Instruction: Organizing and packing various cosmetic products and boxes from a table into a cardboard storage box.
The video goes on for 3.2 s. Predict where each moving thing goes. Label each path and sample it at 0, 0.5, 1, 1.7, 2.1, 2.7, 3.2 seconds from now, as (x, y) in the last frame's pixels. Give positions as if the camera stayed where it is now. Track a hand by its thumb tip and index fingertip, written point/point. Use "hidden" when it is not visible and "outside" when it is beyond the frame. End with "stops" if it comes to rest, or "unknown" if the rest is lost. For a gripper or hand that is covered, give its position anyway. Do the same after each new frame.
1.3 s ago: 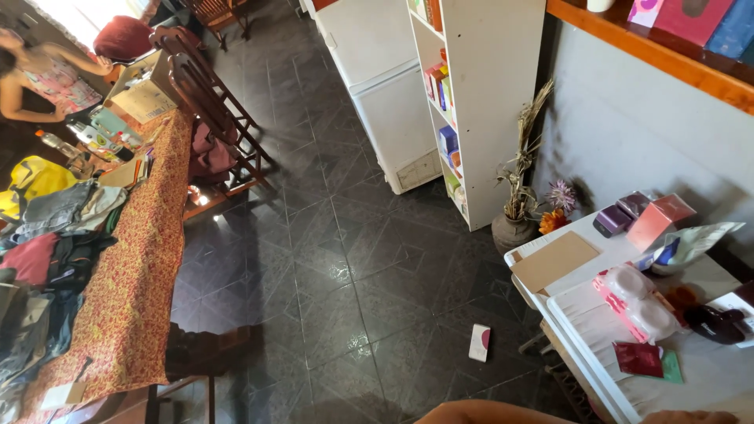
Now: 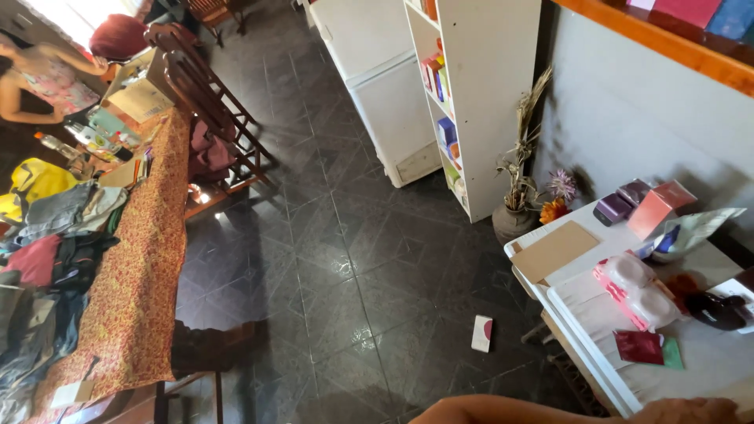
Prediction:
right hand: outside/(733, 347) outside outside outside outside outside outside

